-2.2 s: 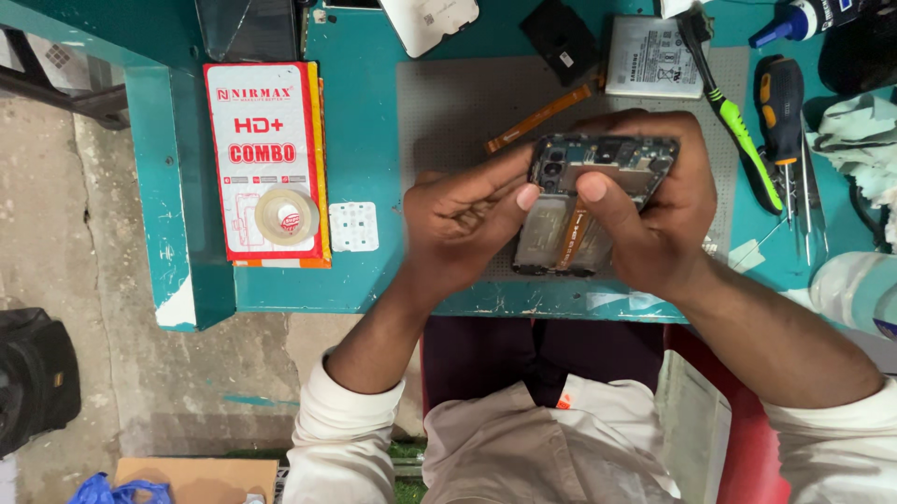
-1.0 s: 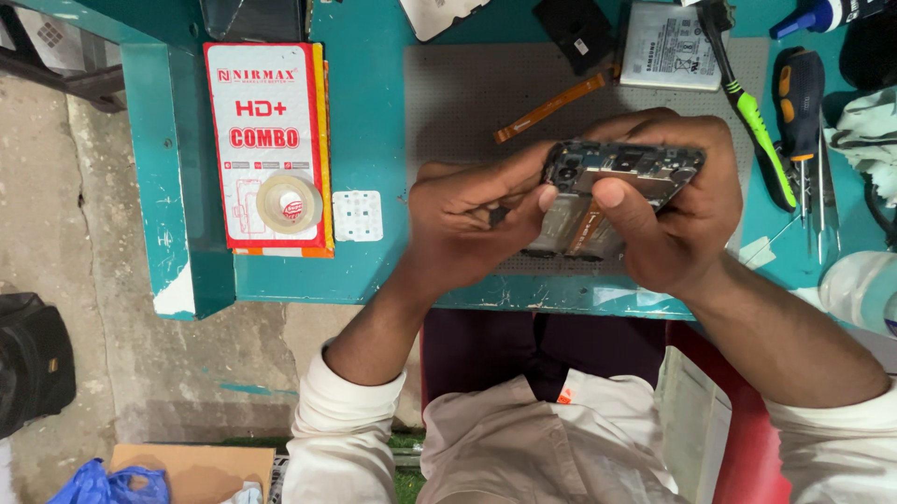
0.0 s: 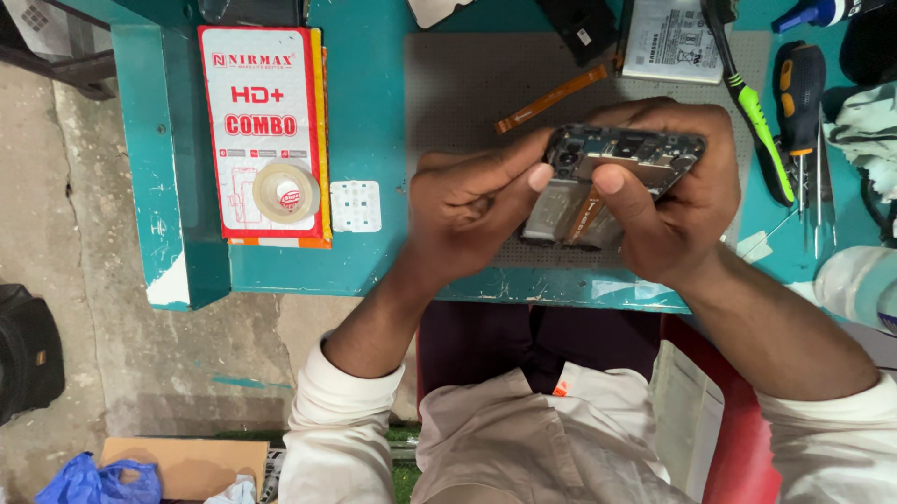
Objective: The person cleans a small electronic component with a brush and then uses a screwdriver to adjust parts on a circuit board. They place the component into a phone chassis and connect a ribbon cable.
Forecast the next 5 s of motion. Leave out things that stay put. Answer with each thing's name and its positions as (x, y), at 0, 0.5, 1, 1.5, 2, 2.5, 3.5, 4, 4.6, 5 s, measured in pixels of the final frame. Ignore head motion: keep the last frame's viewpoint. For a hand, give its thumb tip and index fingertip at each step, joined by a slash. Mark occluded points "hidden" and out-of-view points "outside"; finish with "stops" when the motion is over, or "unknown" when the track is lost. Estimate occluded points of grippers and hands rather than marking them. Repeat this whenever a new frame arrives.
opened phone chassis with circuit board: (607, 181) (604, 185) (605, 183) (605, 180) (607, 183) (594, 157) (599, 141) (608, 152) (618, 167) (625, 173)
left hand: (548, 172)/(559, 134) (547, 176)/(557, 129) (548, 174)/(559, 124) (550, 175)/(559, 121) (558, 178)/(565, 127) (543, 149)/(540, 96) (551, 148)/(543, 92) (551, 169)/(551, 118) (552, 184)/(557, 139) (550, 190)/(561, 149)
right hand: (603, 171)/(638, 135) (600, 176)/(634, 135) (603, 174)/(638, 138) (603, 171)/(639, 134) (606, 175)/(639, 135) (609, 138)/(605, 113) (599, 150)/(602, 119) (600, 171)/(597, 130) (599, 181)/(609, 150) (593, 189)/(613, 160)

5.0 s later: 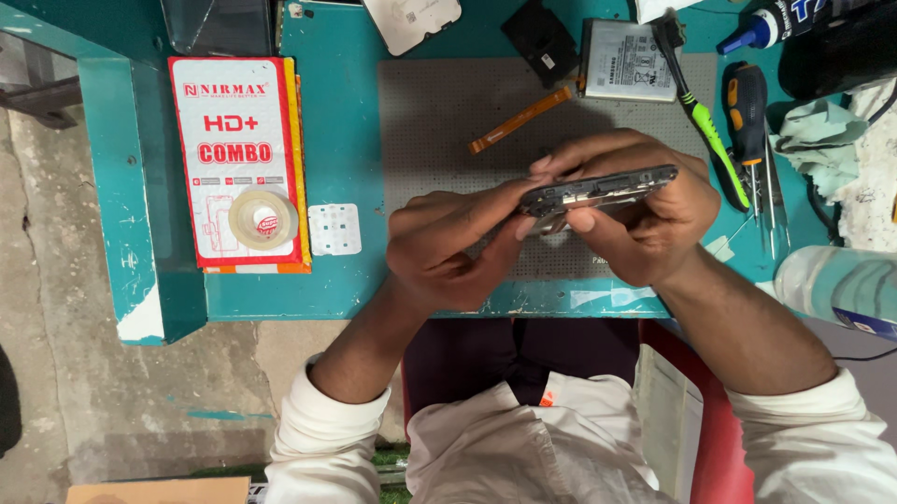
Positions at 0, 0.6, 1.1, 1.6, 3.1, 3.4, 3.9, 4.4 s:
opened phone chassis with circuit board: (593, 196) (597, 206) (599, 207) (602, 212) (589, 200) (578, 178) (555, 161) (526, 166)
left hand: (523, 214)/(530, 176) (524, 221)/(529, 192) (521, 225)/(529, 196) (525, 228)/(531, 202) (523, 218)/(526, 190) (521, 193)/(525, 147) (509, 167)/(492, 111) (499, 159)/(487, 99)
right hand: (564, 212)/(581, 184) (571, 231)/(578, 186) (569, 232)/(574, 191) (565, 224)/(578, 194) (566, 210)/(573, 185) (567, 186)/(570, 160) (549, 146)/(559, 123) (533, 146)/(527, 117)

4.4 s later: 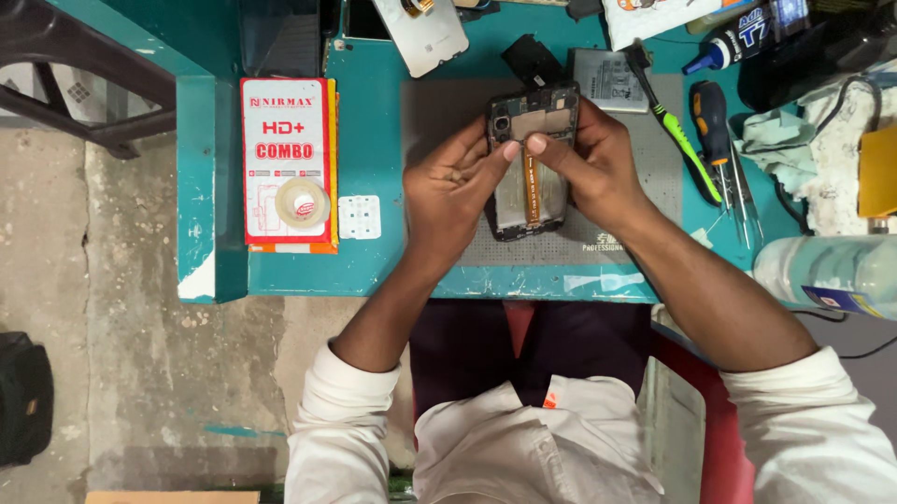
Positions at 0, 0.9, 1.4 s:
right hand: (537, 142)/(531, 122) (550, 160)/(534, 130) (556, 155)/(540, 136)

